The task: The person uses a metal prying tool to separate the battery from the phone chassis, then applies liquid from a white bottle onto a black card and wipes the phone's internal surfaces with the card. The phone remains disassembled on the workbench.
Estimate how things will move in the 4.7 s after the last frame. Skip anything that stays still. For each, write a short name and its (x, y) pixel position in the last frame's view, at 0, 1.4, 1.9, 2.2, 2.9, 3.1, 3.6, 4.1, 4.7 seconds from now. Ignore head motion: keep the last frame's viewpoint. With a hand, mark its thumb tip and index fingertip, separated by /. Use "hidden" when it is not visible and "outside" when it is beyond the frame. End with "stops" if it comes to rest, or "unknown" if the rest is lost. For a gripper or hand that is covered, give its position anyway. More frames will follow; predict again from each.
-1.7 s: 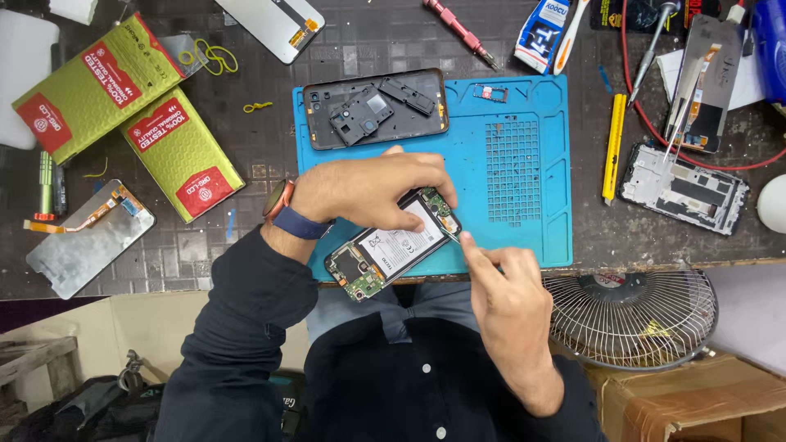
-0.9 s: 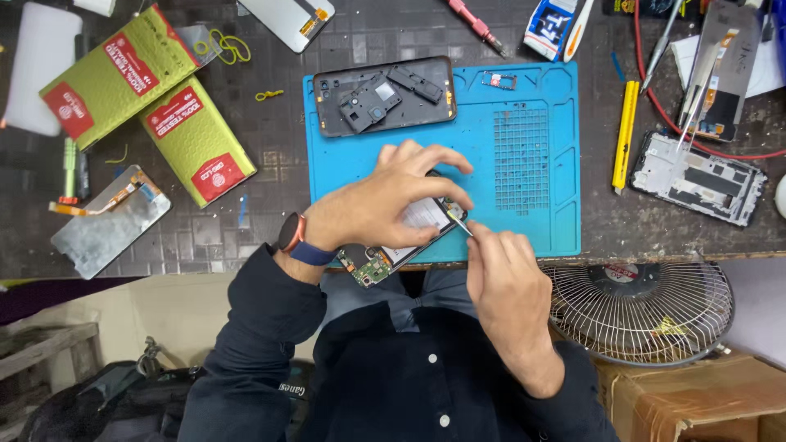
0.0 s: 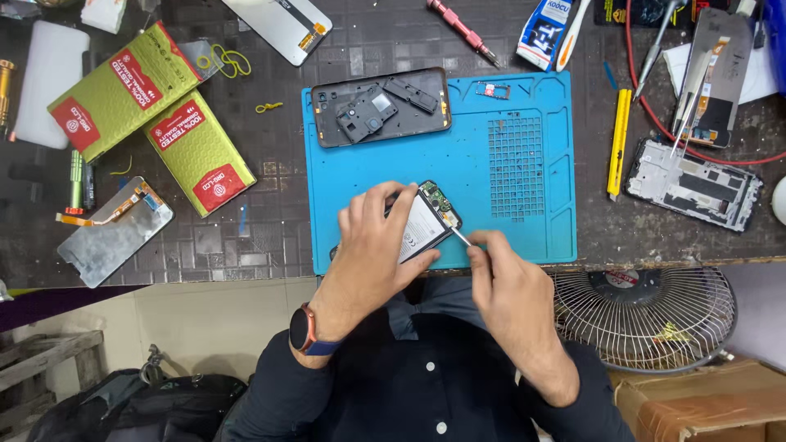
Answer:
opened phone with exposed battery: (405, 231) (407, 219) stops
metal prying tool: (470, 246) (474, 257) (493, 267) (481, 274) (451, 325) (561, 326) (552, 266) (533, 255) (506, 244)
left hand: (435, 257)/(411, 185) (448, 250)/(457, 190) (464, 251)/(478, 224) (457, 269)/(453, 262) (416, 329)/(402, 320) (242, 250)/(233, 254) (212, 193)/(156, 169) (424, 259)/(395, 189) (423, 260)/(402, 192)
right hand: (473, 250)/(476, 243) (483, 254)/(481, 248) (486, 269)/(495, 255) (488, 289)/(486, 264) (478, 344)/(470, 325) (562, 323)/(565, 314) (553, 280)/(552, 270) (519, 254)/(540, 247) (485, 235)/(504, 232)

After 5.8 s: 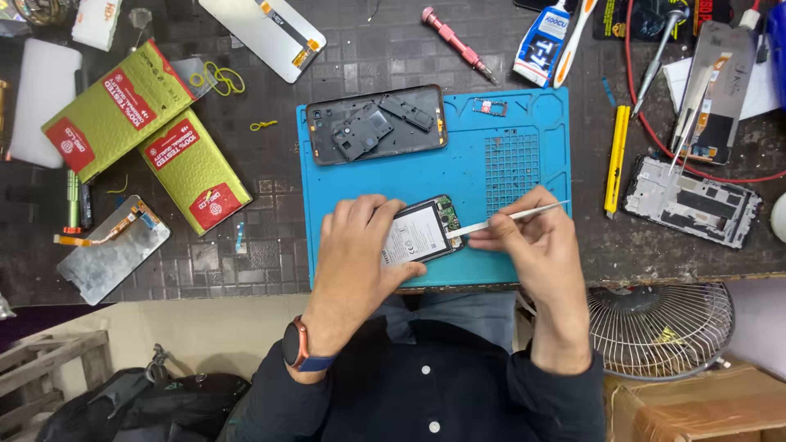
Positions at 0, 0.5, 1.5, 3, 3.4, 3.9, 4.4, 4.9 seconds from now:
opened phone with exposed battery: (402, 237) (406, 243) (434, 227) (405, 242) (411, 236) (418, 236) (408, 238) (399, 239)
metal prying tool: (506, 219) (549, 223) (520, 221) (549, 158) stops
left hand: (419, 275)/(398, 204) (420, 275)/(410, 211) (422, 275)/(392, 208) (374, 196)/(437, 200) (375, 191)/(440, 197) (395, 190)/(435, 189) (396, 191)/(433, 186) (384, 189)/(432, 189)
right hand: (491, 214)/(502, 214) (539, 211)/(534, 215) (483, 230)/(476, 219) (613, 207)/(647, 179) (511, 251)/(553, 216) (486, 268)/(487, 255) (433, 275)/(431, 269) (439, 274)/(435, 270)

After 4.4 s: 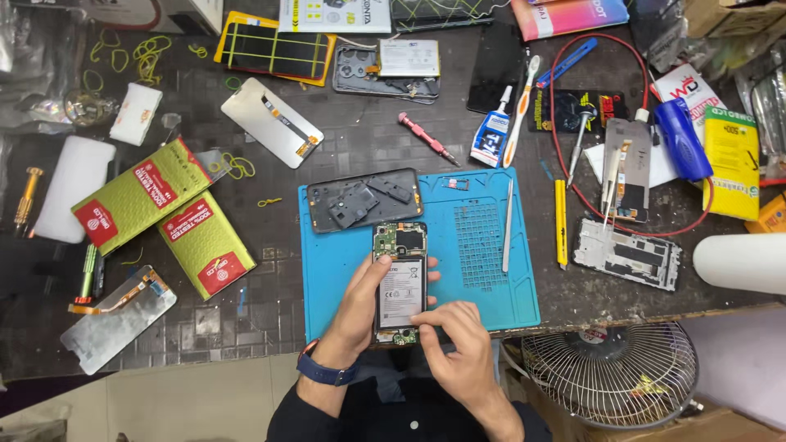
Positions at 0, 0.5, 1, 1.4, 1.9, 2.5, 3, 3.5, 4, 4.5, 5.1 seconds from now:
white bottle: (742, 260) (742, 260) (742, 260) (742, 260) (742, 260) outside outside (782, 259) stops
yellow combo LCD box: (731, 162) (731, 162) (731, 162) (731, 162) (731, 162) (731, 162) (731, 162) (741, 131) (749, 136) (747, 136) (735, 130)
right hand: (422, 326)/(419, 320) (426, 326)/(423, 322) (432, 321)/(427, 317) (430, 321)/(426, 316) (667, 304)/(721, 308) outside (759, 237)/outside (736, 180)/(752, 164) outside (732, 189)/(761, 171) (690, 198)/(724, 169)

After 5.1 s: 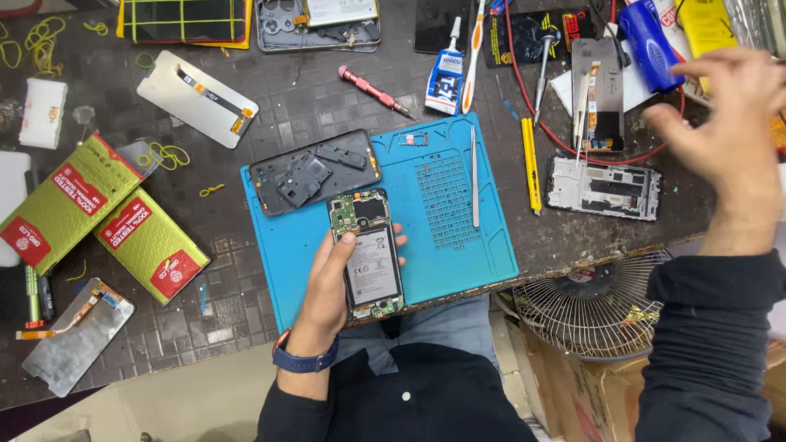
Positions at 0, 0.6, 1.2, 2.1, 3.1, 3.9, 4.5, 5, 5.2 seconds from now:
opened phone with exposed battery: (366, 254) (365, 255) (367, 257) (365, 258) (359, 257) (359, 256) (362, 259) (382, 292) (393, 270)
black ESD Plus card: (539, 37) (539, 37) (539, 37) (539, 37) hidden (490, 123) (500, 210) (438, 185) (488, 177)
dark LCD panel with orange flex cable: (597, 95) (600, 63) (654, 62) (592, 90) stops
metal tweezers: (581, 115) (587, 80) (651, 52) hidden (579, 105) stops
left hand: (350, 231)/(373, 219) (346, 230)/(372, 218) (348, 233)/(373, 220) (349, 232)/(376, 219) (313, 229)/(375, 217) (339, 240)/(366, 216) (343, 278)/(361, 216) (360, 289)/(392, 245) (337, 257)/(378, 237)
right hand: (657, 123)/(691, 85) (572, 100)/(613, 91) (646, 77)/(661, 70) (526, 85)/(533, 49) outside (528, 168)/(520, 149) (438, 239)/(438, 236) (402, 222)/(399, 216) (442, 206)/(438, 198)

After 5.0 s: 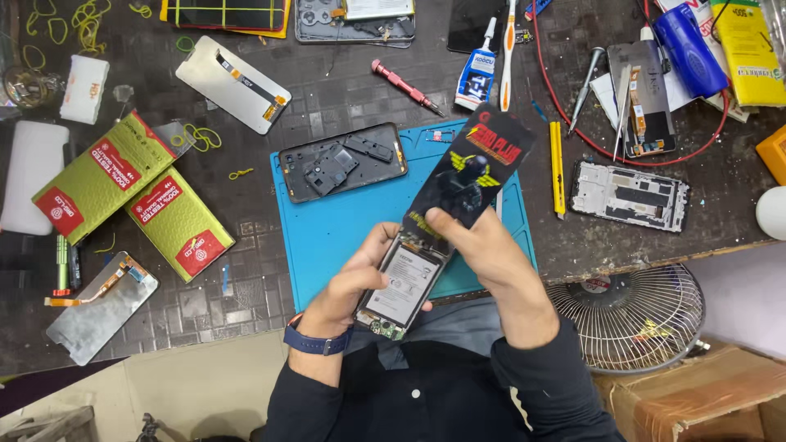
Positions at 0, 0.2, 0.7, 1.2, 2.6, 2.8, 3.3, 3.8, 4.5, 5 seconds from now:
opened phone with exposed battery: (403, 280) (416, 259) (360, 234) (370, 242) (370, 238) (370, 237) (368, 237) (369, 236) (374, 237) (375, 243)
black ESD Plus card: (469, 178) (523, 173) (468, 236) (469, 230) (449, 237) (443, 233) (446, 221) (440, 217) (443, 195) (455, 199)
left hand: (382, 275)/(415, 235) (362, 241)/(402, 225) (366, 234)/(361, 197) (346, 232)/(381, 201) (368, 238)/(376, 198) (371, 239)/(377, 198) (359, 235)/(376, 197) (318, 221)/(386, 201) (324, 224)/(384, 206) (322, 223)/(390, 211)
right hand: (428, 212)/(424, 206) (470, 200)/(466, 191) (425, 267)/(423, 269) (425, 241)/(427, 237) (410, 241)/(418, 230) (409, 237)/(416, 228) (406, 235)/(407, 220) (406, 233)/(411, 225) (398, 216)/(403, 211) (406, 238)/(408, 236)

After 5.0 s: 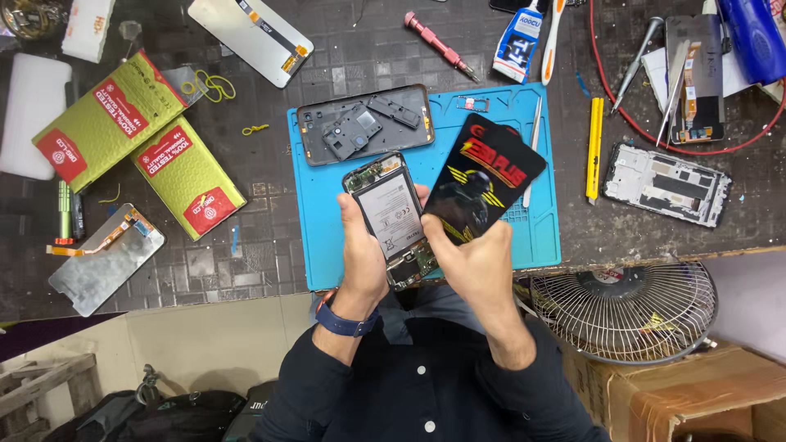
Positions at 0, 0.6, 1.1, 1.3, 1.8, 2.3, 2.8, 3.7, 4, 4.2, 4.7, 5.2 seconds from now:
black ESD Plus card: (483, 179) (487, 195) (485, 196) (488, 194) (494, 174) (489, 164) (490, 161) (488, 170) (474, 172) (475, 175) (471, 187) (445, 190)
left hand: (339, 196)/(410, 187) (333, 188)/(402, 164) (333, 192)/(408, 177) (333, 194)/(405, 175) (333, 193)/(399, 169) (335, 187)/(400, 166) (339, 189)/(409, 174) (335, 187)/(380, 150) stops

